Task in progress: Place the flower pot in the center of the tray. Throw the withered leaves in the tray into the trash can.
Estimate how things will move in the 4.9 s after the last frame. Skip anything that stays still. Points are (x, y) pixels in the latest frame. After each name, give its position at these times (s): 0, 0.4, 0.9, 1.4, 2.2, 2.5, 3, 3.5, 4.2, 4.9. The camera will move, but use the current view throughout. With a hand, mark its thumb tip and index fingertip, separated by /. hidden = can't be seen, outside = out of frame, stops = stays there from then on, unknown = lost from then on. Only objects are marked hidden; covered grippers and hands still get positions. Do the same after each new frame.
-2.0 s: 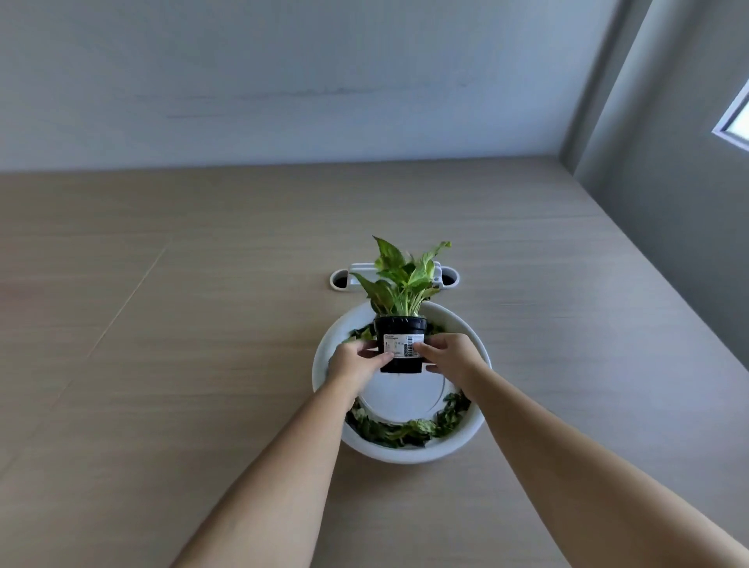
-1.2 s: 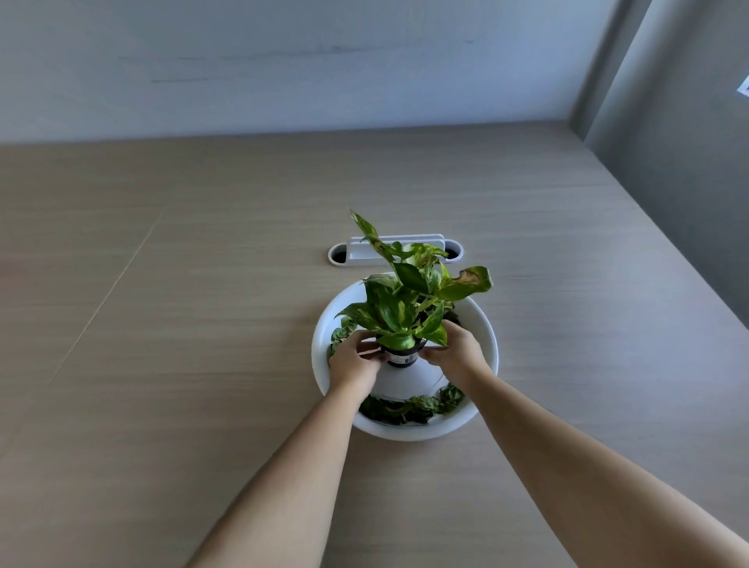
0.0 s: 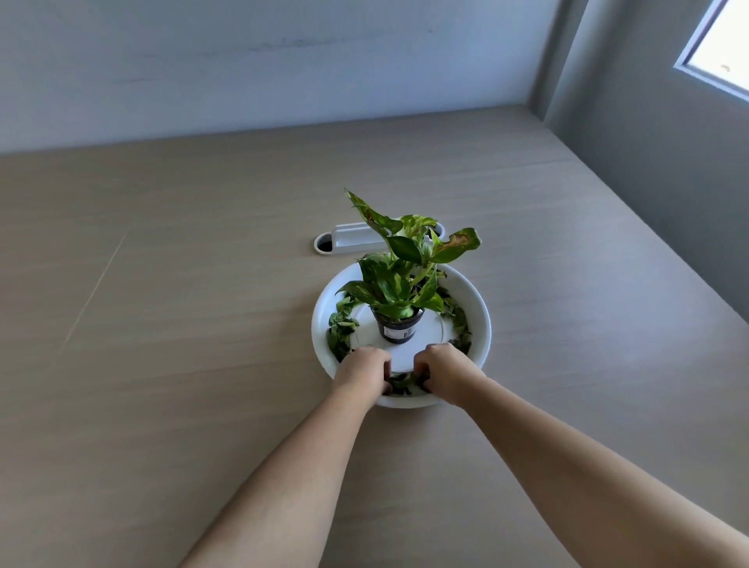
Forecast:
bunch of withered leaves: (390, 384) (396, 361) outside outside hidden hidden hidden hidden hidden hidden
bunch of withered leaves: (417, 381) (424, 353) outside outside hidden hidden hidden hidden hidden hidden
small withered leaf scraps: hidden (405, 377) (405, 377) (405, 377) (405, 377) (405, 377) (405, 377) (405, 377) (400, 365) outside
small withered leaf scraps: hidden (437, 374) (437, 374) (437, 374) (437, 374) (437, 374) (437, 374) (437, 374) (444, 362) outside
left hand: (379, 380)/(385, 375) (382, 357)/(392, 360) outside outside outside outside (585, 395)/(566, 378) (411, 389)/(403, 361) (396, 370)/(407, 371) outside
right hand: (431, 378)/(419, 377) (445, 349)/(433, 350) outside outside outside outside (680, 390)/(661, 388) (438, 367)/(441, 348) (448, 355)/(439, 357) outside

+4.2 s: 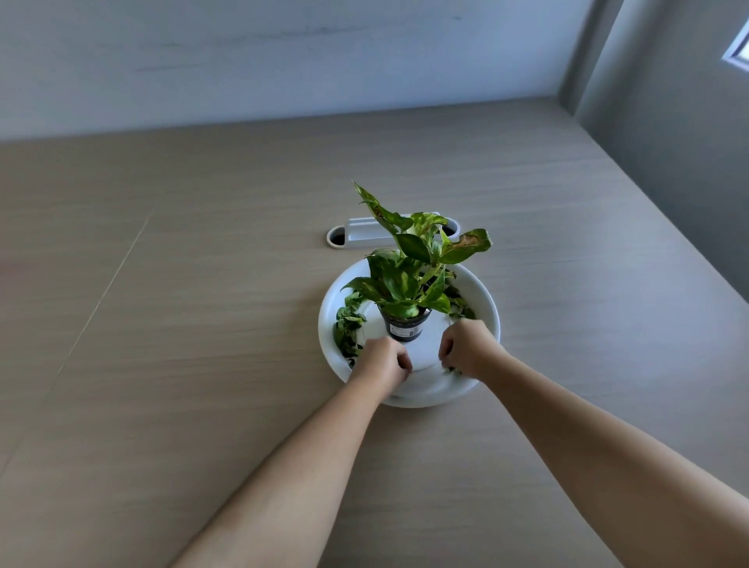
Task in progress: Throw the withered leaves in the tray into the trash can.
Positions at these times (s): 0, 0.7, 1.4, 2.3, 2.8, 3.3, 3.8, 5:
small withered leaf scraps: (403, 364) outside outside hidden hidden hidden hidden hidden
small withered leaf scraps: (448, 364) outside outside hidden hidden hidden hidden hidden
bunch of withered leaves: hidden hidden hidden hidden hidden hidden (349, 338) (396, 377)
left hand: (399, 368)/(410, 370) outside outside outside (593, 399)/(596, 381) (357, 378)/(366, 361) (390, 402)/(388, 378) (386, 375)/(391, 365)
right hand: (452, 357)/(443, 359) outside outside outside outside/(742, 424) (460, 383)/(452, 381) (493, 357)/(471, 348) (428, 376)/(431, 363)

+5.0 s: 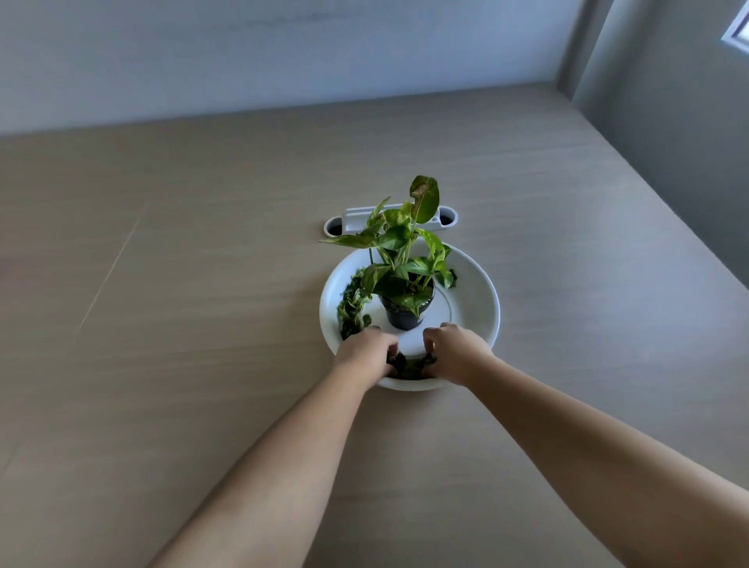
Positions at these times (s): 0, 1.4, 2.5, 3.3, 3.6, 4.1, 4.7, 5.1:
bunch of withered leaves: (397, 365) outside hidden hidden hidden hidden hidden hidden
bunch of withered leaves: (420, 367) outside outside hidden hidden hidden hidden hidden
small withered leaf scraps: hidden hidden hidden (377, 353) (377, 353) (377, 353) (388, 355) (389, 363)
left hand: (387, 364)/(392, 354) outside outside outside (463, 408)/(459, 396) (375, 361)/(367, 341) (400, 369)/(384, 351) (372, 355)/(386, 360)
right hand: (429, 364)/(432, 351) outside outside outside (575, 384)/(557, 382) (421, 367)/(412, 347) (421, 353)/(412, 356) (416, 367)/(404, 355)

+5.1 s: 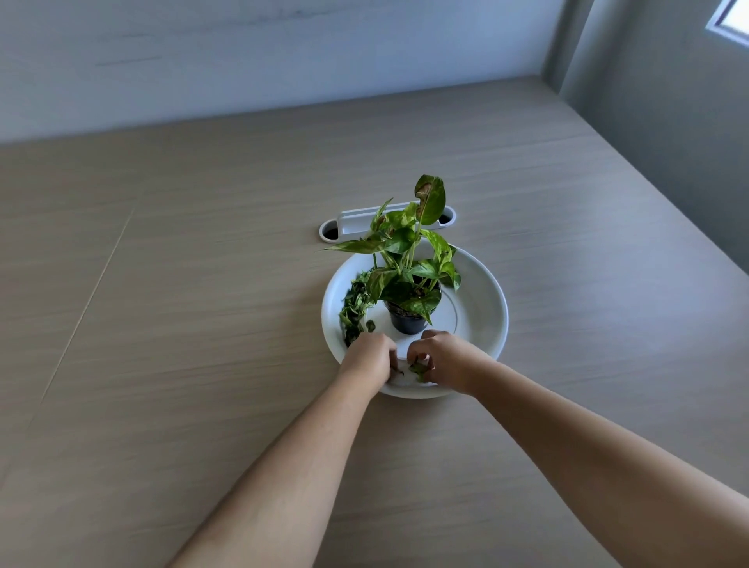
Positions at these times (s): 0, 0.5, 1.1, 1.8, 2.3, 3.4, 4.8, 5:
small withered leaf scraps: (397, 370) (371, 349) (378, 361) outside outside hidden hidden hidden
small withered leaf scraps: (419, 368) (412, 355) (447, 349) outside outside hidden hidden hidden
left hand: (379, 363)/(393, 368) (368, 348)/(368, 344) (379, 358)/(383, 355) outside outside outside (430, 402)/(413, 375) (369, 381)/(369, 360)
right hand: (426, 373)/(412, 361) (428, 358)/(419, 356) (452, 343)/(441, 345) outside outside outside (502, 362)/(485, 339) (476, 385)/(459, 367)

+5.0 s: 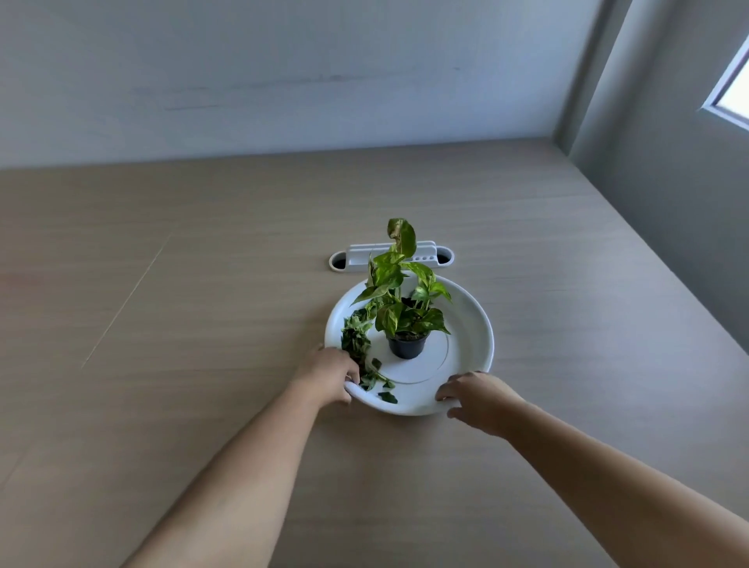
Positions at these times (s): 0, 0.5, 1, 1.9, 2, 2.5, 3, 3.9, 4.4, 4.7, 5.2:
bunch of withered leaves: (356, 348) (372, 380) (392, 386) (389, 373) (396, 373) (728, 482) outside outside hidden hidden hidden
bunch of withered leaves: (370, 375) (404, 394) (439, 383) (435, 374) (444, 373) outside outside outside hidden hidden hidden
left hand: (351, 398)/(355, 379) (358, 400)/(358, 381) (404, 402)/(389, 383) (382, 369)/(387, 369) (389, 370)/(395, 371) (712, 478)/(723, 478) outside outside outside (563, 445)/(555, 436) (407, 401)/(398, 375)
right hand: (448, 413)/(436, 395) (448, 417)/(427, 397) (458, 376)/(437, 369) (450, 369)/(440, 373) (458, 370)/(450, 370) outside outside outside outside (687, 470)/(670, 467) (465, 383)/(454, 372)

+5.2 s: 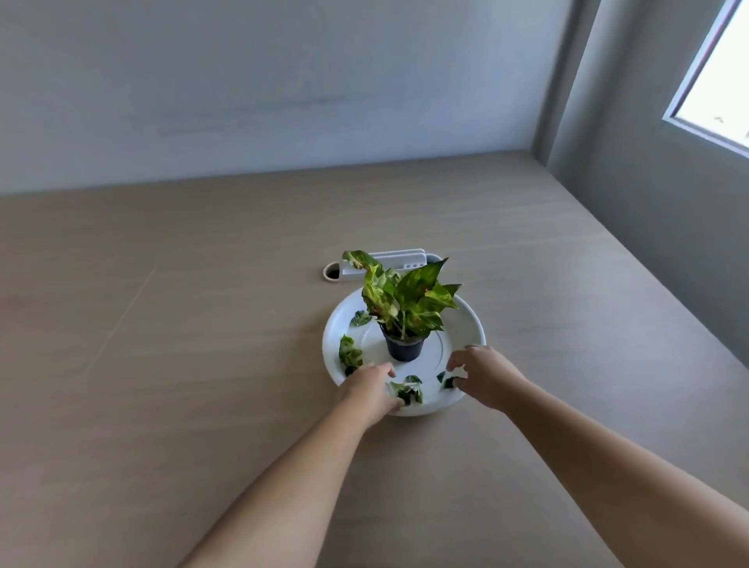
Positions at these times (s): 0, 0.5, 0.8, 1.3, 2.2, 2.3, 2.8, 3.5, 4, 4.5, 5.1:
bunch of withered leaves: (408, 392) (411, 386) (407, 388) (400, 376) outside outside outside hidden hidden hidden hidden
small withered leaf scraps: (447, 381) (442, 376) (440, 374) (460, 361) outside outside outside hidden hidden hidden hidden
left hand: (404, 401)/(393, 376) (405, 386)/(414, 374) (402, 384)/(412, 385) (402, 379)/(401, 377) outside outside outside outside (656, 441)/(647, 432) (359, 405)/(360, 380) (370, 400)/(368, 382)
right hand: (458, 379)/(448, 369) (448, 381)/(441, 372) (453, 373)/(442, 382) (470, 365)/(456, 367) outside outside outside outside outside (440, 416)/(434, 395) (449, 389)/(436, 377)

